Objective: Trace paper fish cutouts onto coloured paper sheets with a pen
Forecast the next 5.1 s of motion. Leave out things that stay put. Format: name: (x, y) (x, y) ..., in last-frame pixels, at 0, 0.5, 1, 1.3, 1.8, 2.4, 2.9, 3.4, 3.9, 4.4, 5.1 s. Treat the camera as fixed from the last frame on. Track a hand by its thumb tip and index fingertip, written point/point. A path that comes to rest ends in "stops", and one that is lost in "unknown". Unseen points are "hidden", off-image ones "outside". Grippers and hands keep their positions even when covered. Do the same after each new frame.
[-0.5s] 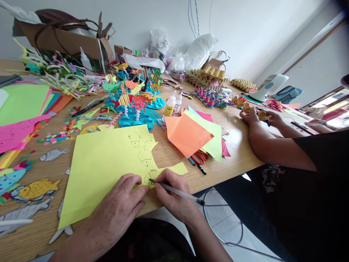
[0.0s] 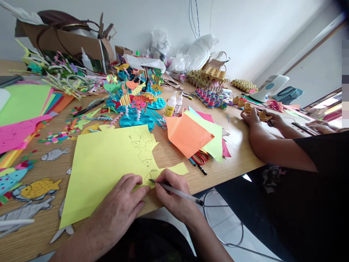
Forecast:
clear pen with black tip: (177, 192) (176, 191) (178, 192) (177, 192) (177, 192) (177, 191) (177, 191) (177, 191) (193, 194) (190, 187) (183, 186)
right hand: (159, 184)/(159, 188) (159, 184)/(159, 188) (160, 184)/(159, 187) (160, 184)/(159, 187) (160, 184)/(159, 187) (159, 185)/(159, 187) (159, 184)/(158, 187) (160, 184)/(159, 187) (171, 178)/(170, 182) (177, 172)/(171, 166) (173, 174)/(171, 166)

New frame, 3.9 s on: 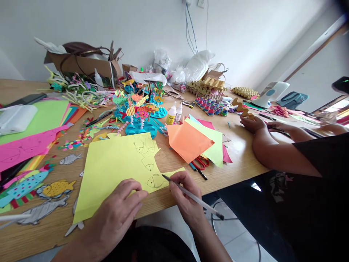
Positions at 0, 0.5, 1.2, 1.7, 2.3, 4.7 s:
clear pen with black tip: (192, 196) (191, 191) (184, 190) (183, 191) (183, 189) (200, 185)
yellow paper sheet with fish drawings: (120, 171) (123, 173) (122, 171) (125, 169) (130, 169) outside
right hand: (172, 181)/(171, 184) (178, 176)/(172, 170) (174, 179)/(172, 171) (173, 180)/(171, 171) (173, 179)/(172, 170) (187, 168)/(182, 165)

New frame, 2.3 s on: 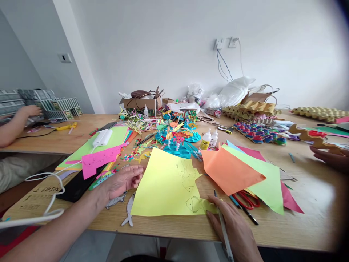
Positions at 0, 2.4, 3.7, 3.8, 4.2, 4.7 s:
clear pen with black tip: (223, 226) (246, 226) (279, 246) (265, 242) (233, 224) (228, 209)
yellow paper sheet with fish drawings: (169, 185) (99, 147) (111, 149) stops
orange paper sheet: (230, 170) (230, 170) (196, 192) (192, 199) (184, 205) (186, 202)
left hand: (145, 171)/(146, 171) (128, 155)/(133, 149) (168, 180)/(173, 175) (165, 186)/(167, 192) (170, 206)/(171, 216) (171, 208)/(174, 215)
right hand: (210, 209)/(208, 198) (227, 199)/(221, 194) (247, 229)/(243, 225) (240, 228)/(233, 225) (221, 210)/(215, 210) (221, 203)/(212, 197)

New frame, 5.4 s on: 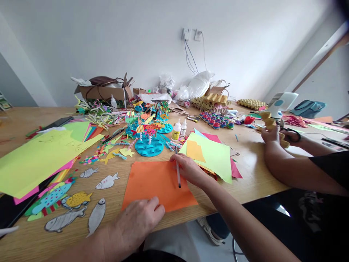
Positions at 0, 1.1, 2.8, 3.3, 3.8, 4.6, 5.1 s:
clear pen with black tip: (178, 169) (218, 189) (187, 169) (174, 157) (170, 176) (178, 194) (203, 205)
orange paper sheet: (156, 186) (157, 173) (157, 199) (157, 180) stops
left hand: (145, 214)/(156, 219) (150, 177)/(148, 186) unknown
right hand: (177, 165)/(171, 164) (204, 177)/(208, 169) (185, 165)/(182, 164) (174, 153)/(170, 153) (166, 174)/(166, 173) (169, 184)/(167, 183) (190, 193)/(187, 190)

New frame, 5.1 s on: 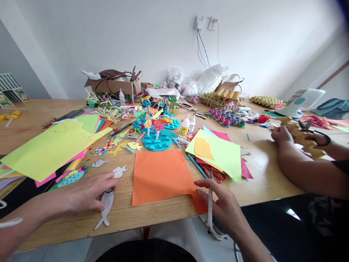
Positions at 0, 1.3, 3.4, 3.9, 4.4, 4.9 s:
clear pen with black tip: (210, 202) (168, 199) (251, 197) hidden hidden hidden
slender white paper fish cutout: (106, 205) (152, 189) (146, 191) (146, 187) stops
left hand: (97, 202)/(108, 197) (149, 186)/(150, 183) (134, 200)/(144, 196) (140, 194)/(144, 198) (140, 195)/(148, 195) (141, 195)/(147, 195)
right hand: (198, 189)/(195, 186) (163, 191)/(158, 190) (219, 230)/(208, 225) unknown

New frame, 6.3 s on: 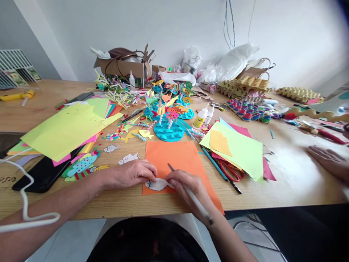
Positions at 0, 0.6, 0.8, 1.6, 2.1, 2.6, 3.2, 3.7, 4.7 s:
clear pen with black tip: (190, 194) (180, 196) (180, 196) (177, 190) (170, 188) stops
slender white paper fish cutout: (158, 185) (156, 186) (156, 187) (150, 187) (148, 187) stops
left hand: (153, 177)/(157, 188) (150, 177)/(154, 188) (149, 178)/(153, 188) (153, 180)/(151, 190) stops
right hand: (170, 180)/(164, 185) (169, 183)/(160, 185) (169, 182)/(161, 185) (157, 190)/(152, 191) (152, 189)/(149, 191) stops

